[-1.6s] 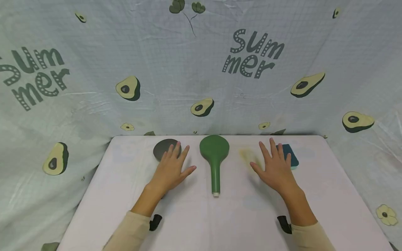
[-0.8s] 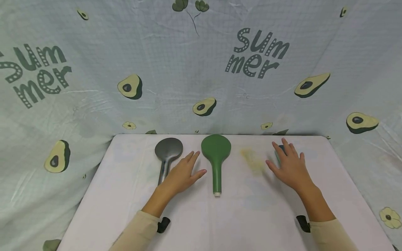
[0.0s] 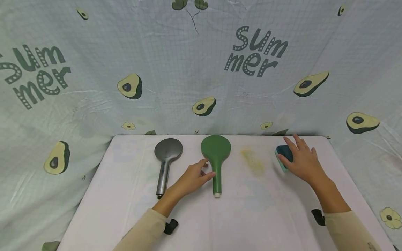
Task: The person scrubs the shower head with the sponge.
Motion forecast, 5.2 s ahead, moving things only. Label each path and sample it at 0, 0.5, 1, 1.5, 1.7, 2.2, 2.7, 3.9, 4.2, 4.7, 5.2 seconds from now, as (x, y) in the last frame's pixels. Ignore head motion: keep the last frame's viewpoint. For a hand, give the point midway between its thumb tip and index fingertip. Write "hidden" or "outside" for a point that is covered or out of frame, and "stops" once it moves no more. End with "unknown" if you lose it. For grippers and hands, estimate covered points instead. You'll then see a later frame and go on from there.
green shower head: (216, 156) (216, 156) (216, 155) (216, 156) (216, 156) (216, 155) (217, 155) (220, 144) (219, 140) (221, 135) (225, 127)
blue and teal sponge: (285, 155) (285, 155) (285, 155) (285, 155) (286, 152) (287, 152) (288, 151) (275, 141) (267, 140) (246, 136) (225, 141)
left hand: (210, 166) (212, 164) (214, 167) (216, 169) (216, 169) (219, 170) (220, 169) (220, 164) (219, 161) (220, 158) (222, 159)
right hand: (279, 147) (280, 148) (281, 149) (281, 149) (278, 150) (276, 152) (277, 153) (266, 143) (256, 141) (233, 146) (216, 154)

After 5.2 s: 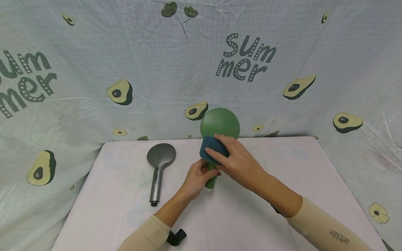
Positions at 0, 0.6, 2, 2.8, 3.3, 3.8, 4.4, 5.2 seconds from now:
green shower head: (217, 131) (220, 143) (218, 144) (219, 133) (218, 140) (210, 144) (208, 137) (206, 123)
blue and teal sponge: (214, 150) (230, 107) (224, 111) (209, 151) (230, 109) (220, 132) (231, 120) (210, 142)
left hand: (215, 163) (217, 165) (214, 164) (214, 164) (212, 160) (208, 159) (204, 157) (202, 157)
right hand: (209, 159) (222, 114) (219, 121) (207, 158) (225, 117) (216, 141) (225, 127) (206, 151)

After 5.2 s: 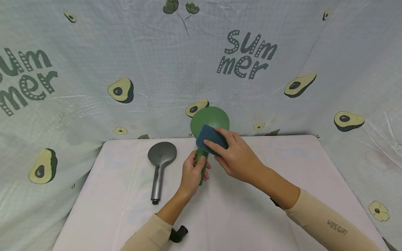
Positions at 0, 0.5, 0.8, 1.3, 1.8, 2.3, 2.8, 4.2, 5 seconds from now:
green shower head: (207, 121) (210, 137) (208, 138) (217, 120) (217, 140) (214, 146) (218, 147) (217, 143) (215, 142)
blue and teal sponge: (212, 140) (233, 105) (221, 121) (212, 138) (233, 104) (216, 126) (219, 122) (227, 108) (226, 107)
left hand: (203, 155) (206, 157) (207, 155) (207, 154) (214, 160) (215, 158) (221, 166) (212, 164) (210, 162)
right hand: (208, 149) (227, 112) (216, 132) (209, 146) (229, 112) (212, 137) (216, 134) (220, 120) (220, 118)

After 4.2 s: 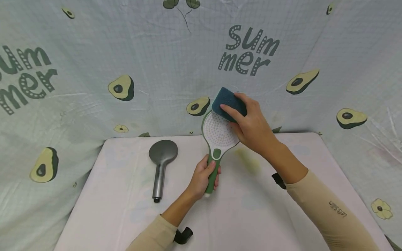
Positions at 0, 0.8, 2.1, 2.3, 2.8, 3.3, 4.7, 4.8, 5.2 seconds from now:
green shower head: (219, 141) (217, 139) (217, 137) (214, 141) (216, 137) (208, 137) (205, 132) (206, 133) (210, 136)
blue and teal sponge: (229, 105) (228, 104) (221, 107) (210, 125) (218, 111) (222, 128) (224, 134) (226, 132) (236, 114)
left hand: (214, 161) (212, 159) (215, 155) (214, 155) (214, 156) (212, 153) (209, 152) (213, 153) (217, 158)
right hand: (222, 117) (222, 115) (216, 116) (207, 134) (215, 120) (218, 138) (220, 143) (222, 141) (233, 121)

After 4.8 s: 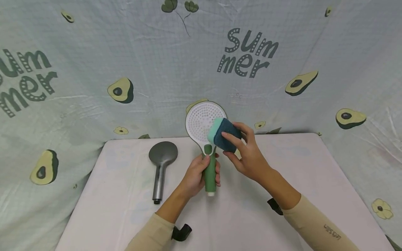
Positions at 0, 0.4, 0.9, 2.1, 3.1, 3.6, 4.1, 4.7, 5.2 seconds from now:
green shower head: (205, 135) (209, 138) (203, 137) (213, 142) (218, 148) (219, 147) (212, 153) (211, 147) (221, 127)
blue and teal sponge: (225, 135) (235, 116) (227, 138) (240, 118) (243, 120) (243, 119) (217, 137) (217, 133) (213, 146)
right hand: (221, 143) (232, 124) (227, 142) (241, 118) (241, 123) (239, 123) (215, 147) (216, 142) (210, 154)

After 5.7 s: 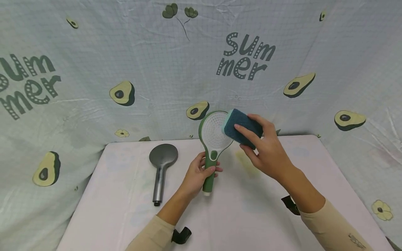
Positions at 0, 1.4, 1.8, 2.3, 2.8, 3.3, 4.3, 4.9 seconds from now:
green shower head: (215, 142) (206, 136) (207, 126) (206, 117) (202, 116) (209, 118) (204, 121) (202, 120)
blue and teal sponge: (241, 128) (246, 138) (236, 138) (221, 141) (220, 160) (221, 142) (223, 146) (220, 154)
left hand: (212, 159) (203, 142) (203, 132) (200, 123) (199, 122) (204, 124) (198, 126) (198, 124)
right hand: (235, 137) (244, 143) (232, 143) (217, 150) (216, 167) (217, 150) (219, 154) (218, 161)

